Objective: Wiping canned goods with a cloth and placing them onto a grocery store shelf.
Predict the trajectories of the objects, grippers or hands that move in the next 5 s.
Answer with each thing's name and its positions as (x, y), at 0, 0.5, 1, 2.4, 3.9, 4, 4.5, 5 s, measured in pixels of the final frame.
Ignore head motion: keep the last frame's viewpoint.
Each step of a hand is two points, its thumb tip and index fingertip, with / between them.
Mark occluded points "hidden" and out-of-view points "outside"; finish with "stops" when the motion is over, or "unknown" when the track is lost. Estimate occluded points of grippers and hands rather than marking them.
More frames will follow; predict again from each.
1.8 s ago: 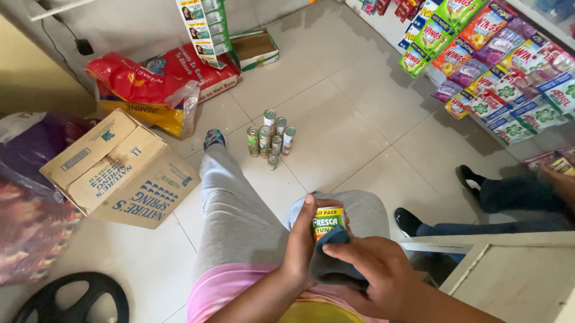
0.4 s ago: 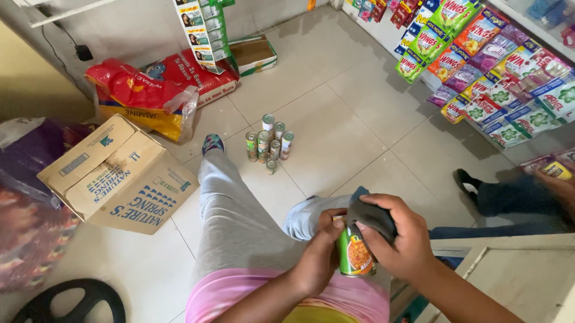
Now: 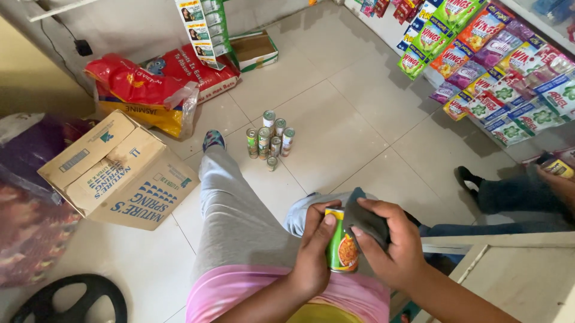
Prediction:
green and yellow tuna can: (341, 242) (331, 224) (344, 246) (348, 221) (344, 254) (344, 255) (349, 243) (342, 240)
dark grey and blue cloth: (365, 220) (331, 269) (363, 229) (393, 193) (361, 261) (360, 268) (400, 229) (373, 230)
left hand: (327, 218)/(338, 206) (304, 205)/(327, 200) (326, 217)/(340, 209) (360, 240)/(348, 196) (361, 257)/(361, 231) (360, 265)/(363, 239) (362, 248)/(355, 219) (352, 239)/(345, 214)
right hand: (359, 228)/(365, 202) (334, 286)/(328, 248) (359, 242)/(351, 203) (393, 212)/(396, 172) (373, 255)/(355, 237) (372, 265)/(354, 246) (394, 238)/(393, 213) (373, 238)/(375, 210)

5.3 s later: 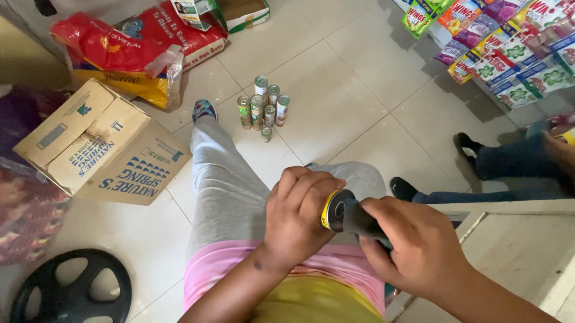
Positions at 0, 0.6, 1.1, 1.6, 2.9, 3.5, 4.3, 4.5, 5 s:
dark grey and blue cloth: (364, 221) (356, 238) (356, 240) (352, 244) (363, 241) (362, 244) (393, 218) (388, 221) (357, 246)
left hand: (337, 204)/(338, 181) (344, 211)/(351, 189) (343, 208)/(348, 186) (340, 207)/(339, 183) (352, 223)/(349, 192) (353, 224)/(348, 195) (353, 229)/(351, 194) (353, 226)/(349, 192) (356, 220)/(356, 194)
right hand: (366, 237)/(368, 204) (352, 252)/(355, 219) (363, 252)/(352, 218) (365, 250)/(349, 224) (380, 242)/(357, 225) (379, 241)/(355, 228) (402, 223)/(384, 195) (393, 233)/(376, 199) (368, 254)/(346, 224)

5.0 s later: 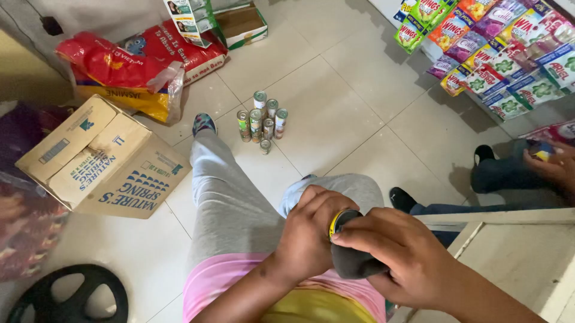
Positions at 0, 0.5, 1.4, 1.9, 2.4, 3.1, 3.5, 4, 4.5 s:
dark grey and blue cloth: (355, 257) (357, 238) (351, 244) (356, 244) (353, 240) (355, 234) (360, 241) (352, 251) (366, 249)
right hand: (366, 266)/(343, 235) (361, 248)/(351, 219) (359, 250)/(344, 223) (361, 255)/(344, 229) (357, 247)/(345, 221) (363, 241)/(350, 216) (365, 251)/(348, 223) (362, 259)/(343, 233) (372, 257)/(354, 228)

